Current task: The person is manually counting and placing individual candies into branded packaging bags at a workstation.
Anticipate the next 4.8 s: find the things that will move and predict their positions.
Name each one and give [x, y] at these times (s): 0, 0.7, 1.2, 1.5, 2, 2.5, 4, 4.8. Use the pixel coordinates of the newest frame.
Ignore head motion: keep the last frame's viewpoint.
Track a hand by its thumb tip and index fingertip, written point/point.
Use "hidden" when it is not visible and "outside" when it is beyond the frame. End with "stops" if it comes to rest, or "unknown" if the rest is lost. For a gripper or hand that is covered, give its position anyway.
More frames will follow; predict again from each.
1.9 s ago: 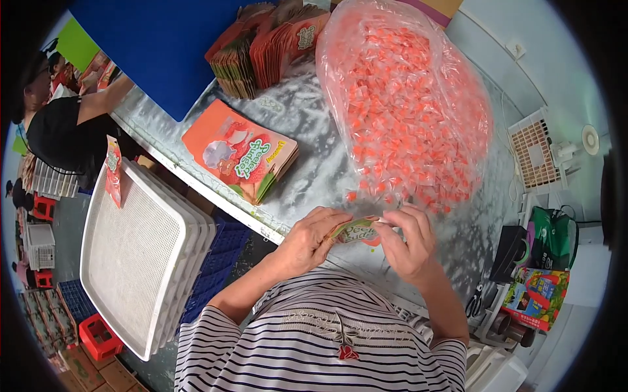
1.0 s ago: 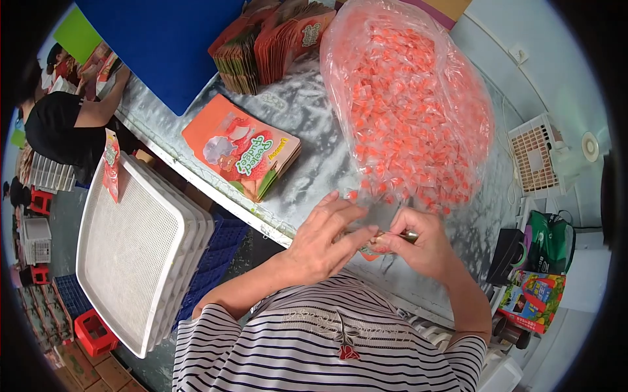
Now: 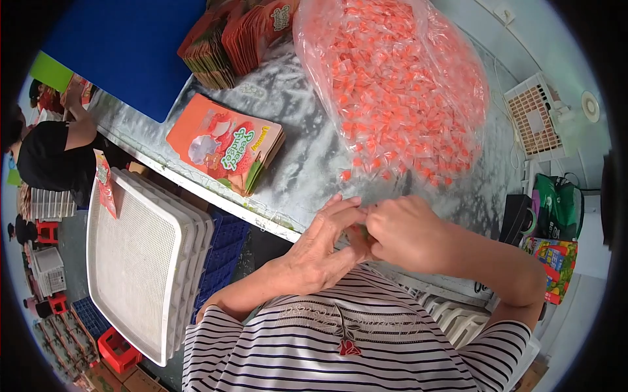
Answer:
red Peeled Fudge pouch: [365, 237] [363, 239] [363, 224] [363, 225] [361, 219] [242, 151] [117, 195] [117, 195]
red Peeled Fudge pouch: [224, 143] [224, 143] [224, 143] [224, 143] [224, 143] [224, 143] [225, 138] [291, 179]
left hand: [357, 258]/[356, 253] [360, 243]/[368, 217] [352, 208]/[354, 205] [345, 203]/[349, 202] [349, 194]/[349, 188] [221, 190]/[227, 174] [266, 171]/[244, 146] [338, 229]/[343, 207]
right hand: [377, 246]/[380, 237] [381, 236]/[386, 216] [389, 201]/[385, 197] [392, 203]/[388, 203] [392, 193]/[391, 196] [298, 151]/[286, 147] [362, 205]/[353, 206] [340, 197]/[338, 203]

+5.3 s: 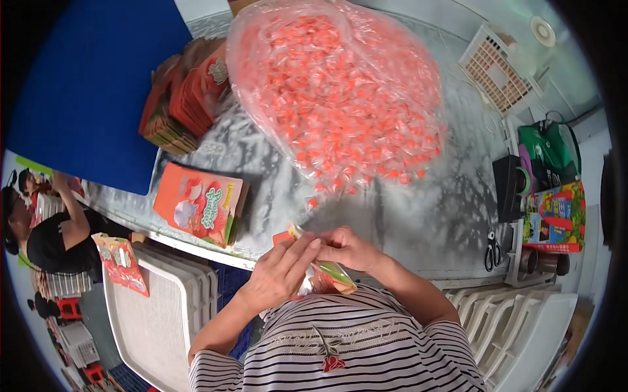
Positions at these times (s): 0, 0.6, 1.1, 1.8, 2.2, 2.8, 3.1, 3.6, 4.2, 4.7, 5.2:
red Peeled Fudge pouch: [319, 269] [304, 258] [310, 259] [261, 262] [290, 272] [289, 273] [289, 270] [311, 263] [315, 258] [305, 257] [306, 258]
handful of wrapped red candies: hidden hidden hidden hidden [390, 230] [393, 229] [371, 218] [392, 242] [354, 217] [336, 233] hidden
left hand: [301, 267]/[317, 238] [314, 273]/[322, 259] [325, 284]/[331, 271] [270, 245]/[264, 236] [301, 267]/[296, 252] [301, 266]/[297, 253] [304, 268]/[296, 257] [321, 259]/[315, 247] [338, 258]/[339, 244] [339, 258]/[335, 248] [340, 261]/[332, 254]
right hand: [311, 249]/[308, 255] [336, 254]/[339, 247] [342, 228]/[336, 226] [397, 216]/[398, 202] [422, 225]/[423, 213] [381, 252]/[395, 220] [361, 237]/[363, 209] [381, 250]/[388, 234] [347, 203]/[350, 200] [339, 243]/[337, 222] [348, 246]/[347, 224]

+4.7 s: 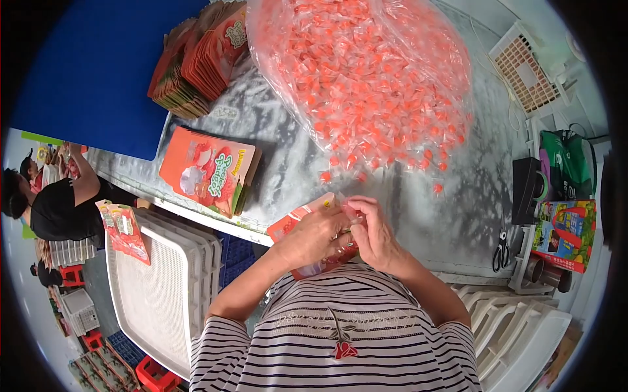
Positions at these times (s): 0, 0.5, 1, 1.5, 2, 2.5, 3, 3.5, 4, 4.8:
red Peeled Fudge pouch: [314, 233] [315, 235] [307, 236] [305, 241] [304, 242] [300, 243] [318, 235] [314, 227] [318, 229] [320, 232]
handful of wrapped red candies: hidden hidden hidden hidden [358, 211] [357, 213] [389, 207] [362, 201] [351, 217] [359, 228]
left hand: [351, 239]/[348, 228] [352, 243]/[345, 234] [353, 257]/[356, 242] [311, 241]/[300, 235] [311, 242]/[296, 238] [305, 238]/[291, 235] [325, 236]/[310, 232] [351, 243]/[352, 228] [348, 245]/[348, 234] [355, 253]/[351, 242]
right hand: [354, 223]/[354, 201] [363, 227]/[363, 204] [350, 267]/[353, 225] [329, 203]/[326, 179] [381, 195]/[375, 182] [364, 216]/[370, 183] [381, 199]/[381, 194] [367, 190]/[356, 186] [359, 216]/[353, 198] [372, 222]/[366, 214]

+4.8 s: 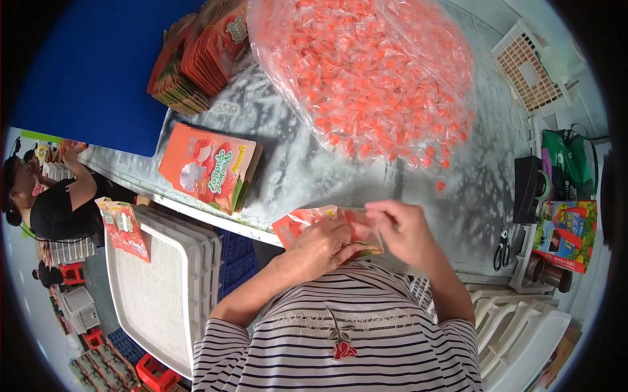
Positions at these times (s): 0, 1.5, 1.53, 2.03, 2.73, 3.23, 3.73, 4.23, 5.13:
red Peeled Fudge pouch: [322, 229] [321, 232] [321, 232] [321, 233] [322, 233] [325, 231] [322, 222] [325, 213] [352, 256]
handful of wrapped red candies: hidden [392, 198] [392, 198] [392, 198] [392, 198] [404, 217] [377, 194] [352, 205] hidden
left hand: [356, 250]/[353, 239] [326, 236]/[307, 236] [327, 236]/[308, 237] [326, 236]/[309, 236] [327, 236]/[310, 238] [334, 239]/[320, 239] [359, 246]/[352, 235] [354, 236]/[348, 225] [353, 246]/[368, 224]
right hand: [374, 219]/[368, 211] [436, 176]/[439, 163] [437, 174]/[441, 160] [405, 209]/[416, 190] [424, 208]/[440, 183] [393, 214]/[397, 205] [370, 189]/[366, 179] [365, 232]/[366, 197] [369, 277]/[369, 264]

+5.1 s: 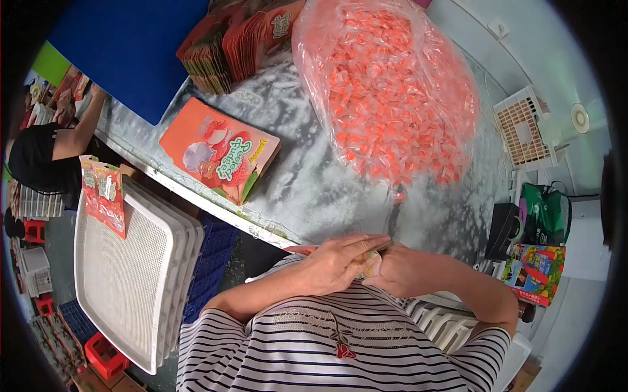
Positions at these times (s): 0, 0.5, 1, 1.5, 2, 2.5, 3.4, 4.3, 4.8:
red Peeled Fudge pouch: [363, 263] [359, 257] [343, 231] [343, 232] [348, 230] [304, 223] [123, 204] [124, 209] [124, 209]
red Peeled Fudge pouch: [219, 150] [219, 150] [219, 150] [219, 150] [219, 150] [219, 150] [219, 150] [240, 150] [274, 209]
left hand: [370, 252]/[382, 236] [363, 244]/[370, 234] [320, 199]/[334, 207] [335, 210]/[337, 205] [334, 209]/[338, 205] [287, 203]/[291, 205] [140, 220]/[116, 214] [180, 198]/[163, 180] [292, 183]/[289, 168]
right hand: [373, 284]/[375, 272] [370, 283]/[376, 271] [370, 218]/[369, 207] [370, 213]/[365, 208] [369, 212]/[358, 211] [336, 200]/[327, 197] [145, 202]/[148, 190] [290, 140]/[292, 137] [317, 174]/[314, 171]

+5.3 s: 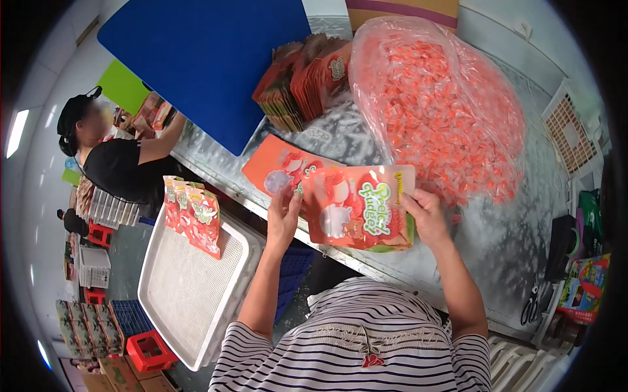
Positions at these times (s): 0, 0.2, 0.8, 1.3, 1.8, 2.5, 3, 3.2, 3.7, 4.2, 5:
red Peeled Fudge pouch: [357, 206] [357, 197] [367, 220] [385, 240] [378, 252] [366, 246] [381, 250] [380, 248] [368, 245] [357, 236] [342, 237]
left hand: [302, 193]/[298, 184] [304, 200]/[313, 202] [308, 173]/[299, 157] [382, 218]/[391, 198] [381, 249]/[394, 236] [371, 267]/[383, 257] [382, 272]/[384, 265] [379, 269]/[382, 259] [367, 252]/[367, 245] [353, 240]/[348, 236] [333, 239]/[326, 239]
right hand: [399, 198]/[394, 199] [406, 186]/[396, 178] [404, 209]/[402, 214] [410, 233]/[415, 239] [394, 249]/[405, 254] [394, 254]/[400, 253] [412, 229]/[414, 221] [435, 202]/[444, 180] [442, 251]/[454, 224] [466, 244]/[474, 227] [409, 256]/[414, 233]

